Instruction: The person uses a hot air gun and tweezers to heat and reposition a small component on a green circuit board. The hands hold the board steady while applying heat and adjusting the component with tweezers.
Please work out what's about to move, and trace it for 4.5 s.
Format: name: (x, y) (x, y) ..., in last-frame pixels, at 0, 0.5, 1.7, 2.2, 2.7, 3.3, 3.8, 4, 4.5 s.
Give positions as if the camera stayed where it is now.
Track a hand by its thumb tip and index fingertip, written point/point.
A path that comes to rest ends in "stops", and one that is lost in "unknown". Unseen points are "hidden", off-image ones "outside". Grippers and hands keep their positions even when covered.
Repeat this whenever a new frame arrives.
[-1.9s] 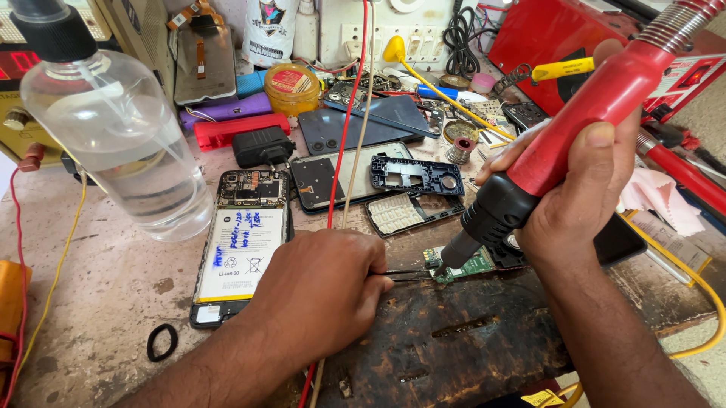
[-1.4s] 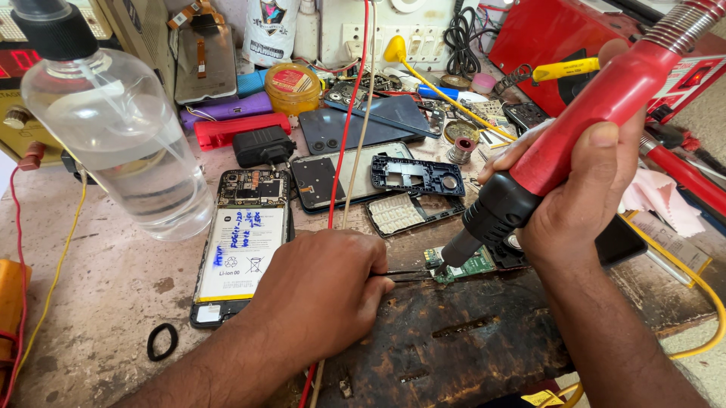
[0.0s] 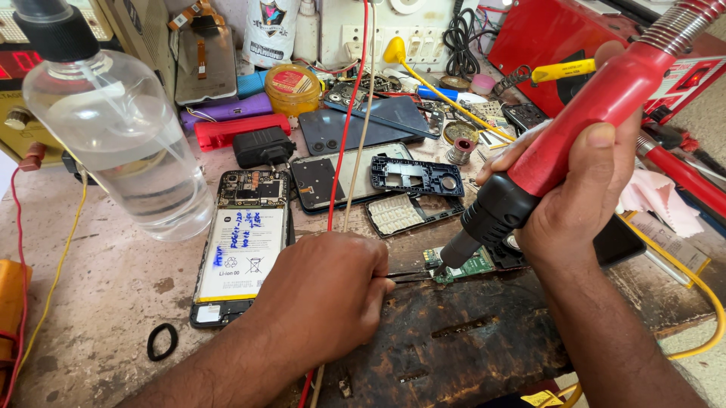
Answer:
left hand: (383, 288)/(372, 284) (384, 290)/(375, 282) (354, 284)/(368, 280) (362, 285)/(370, 281) (381, 286)/(370, 276) (370, 274)/(364, 274) (363, 269)/(361, 268) stops

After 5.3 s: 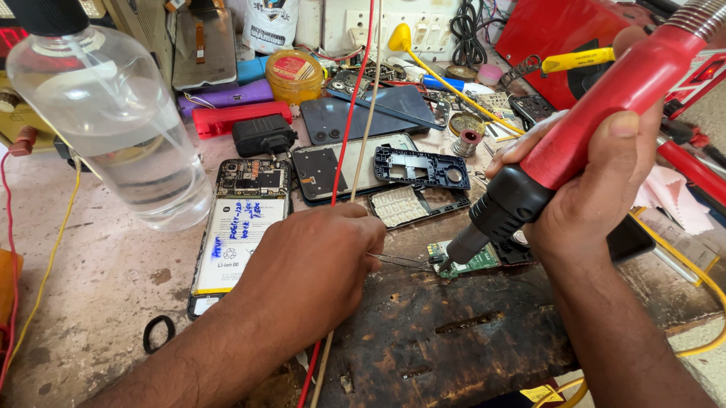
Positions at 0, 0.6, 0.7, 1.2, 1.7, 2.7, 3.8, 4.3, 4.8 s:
left hand: (366, 258)/(361, 260) (373, 263)/(366, 260) (375, 268)/(366, 262) (375, 273)/(365, 263) (374, 278)/(364, 263) (372, 284)/(366, 276) stops
right hand: (628, 130)/(606, 69) (626, 130)/(609, 69) (624, 132)/(614, 64) (626, 128)/(610, 65) (624, 131)/(606, 70) (621, 144)/(626, 76) (618, 143)/(613, 76) (621, 147)/(608, 87) (626, 145)/(600, 98)

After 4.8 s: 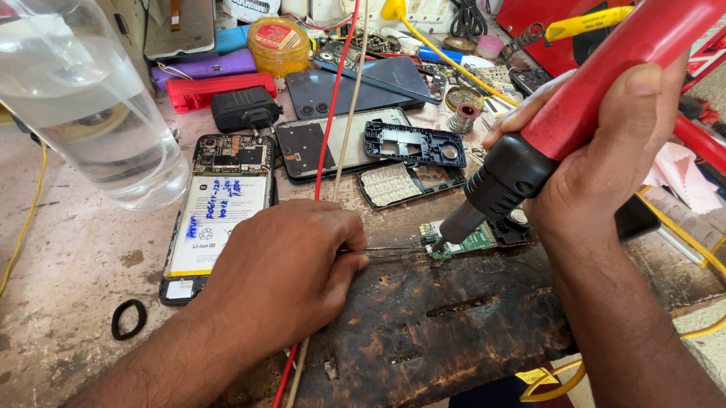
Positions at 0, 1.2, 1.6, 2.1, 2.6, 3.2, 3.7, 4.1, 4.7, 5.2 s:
left hand: (358, 265)/(347, 261) (363, 265)/(351, 245) (368, 260)/(355, 250) (365, 261)/(354, 251) (363, 261)/(352, 253) (362, 259)/(350, 254) (362, 259)/(353, 254) (363, 260)/(353, 257) (363, 261)/(350, 261) (363, 262)/(350, 263)
right hand: (639, 104)/(609, 56) (641, 111)/(607, 59) (634, 113)/(608, 57) (633, 112)/(607, 56) (632, 114)/(608, 54) (633, 114)/(605, 58) (632, 114)/(604, 58) (633, 114)/(599, 64) (633, 109)/(598, 60) (631, 112)/(591, 72)

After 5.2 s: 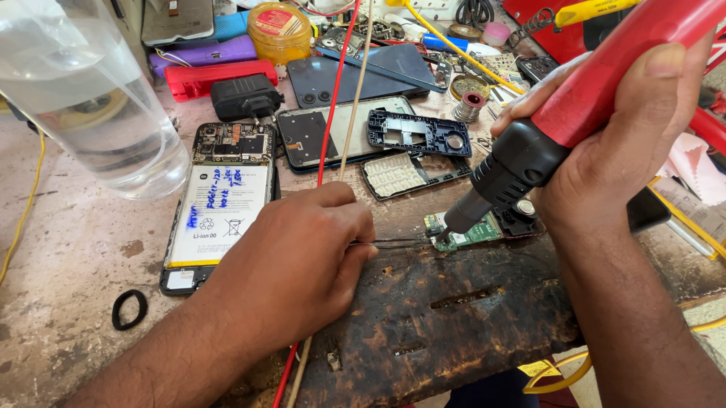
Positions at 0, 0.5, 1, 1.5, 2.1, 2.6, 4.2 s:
right hand: (651, 96)/(608, 56) (648, 97)/(611, 55) (647, 92)/(604, 60) (646, 98)/(599, 67) (642, 99)/(593, 72) (642, 94)/(588, 74) (638, 95)/(586, 73)

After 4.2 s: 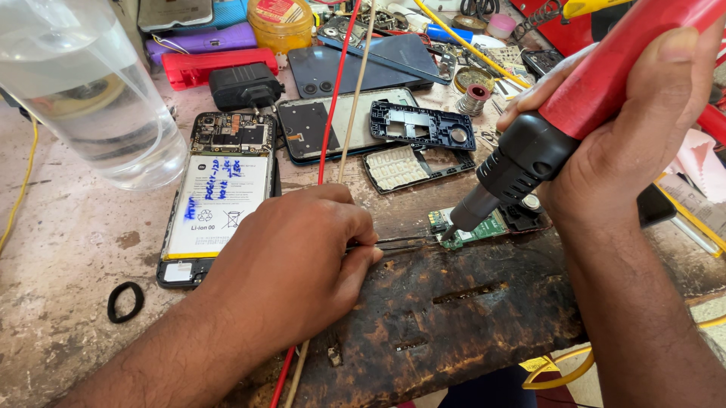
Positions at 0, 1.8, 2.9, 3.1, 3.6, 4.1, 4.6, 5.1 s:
right hand: (659, 85)/(602, 63) (666, 91)/(589, 74) (663, 89)/(596, 70) (666, 89)/(593, 72) (665, 92)/(596, 70) (667, 90)/(592, 71) stops

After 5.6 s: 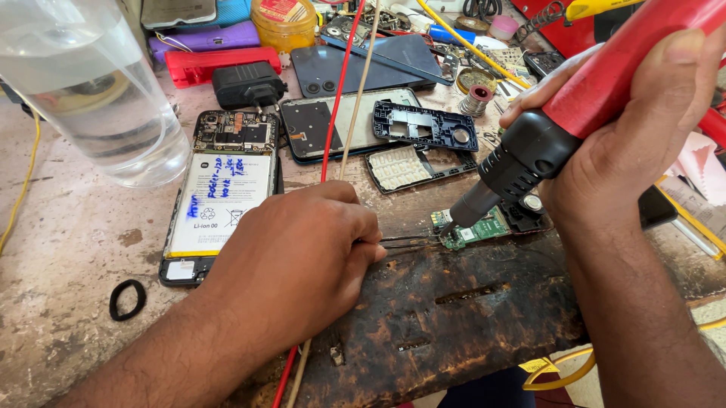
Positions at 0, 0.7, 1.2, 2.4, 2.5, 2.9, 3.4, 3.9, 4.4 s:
right hand: (665, 92)/(594, 73) (671, 89)/(600, 73) (671, 93)/(593, 79) (668, 97)/(574, 104) (672, 97)/(572, 106) (675, 96)/(570, 112) (670, 93)/(576, 96) (671, 95)/(592, 76) (673, 96)/(583, 86)

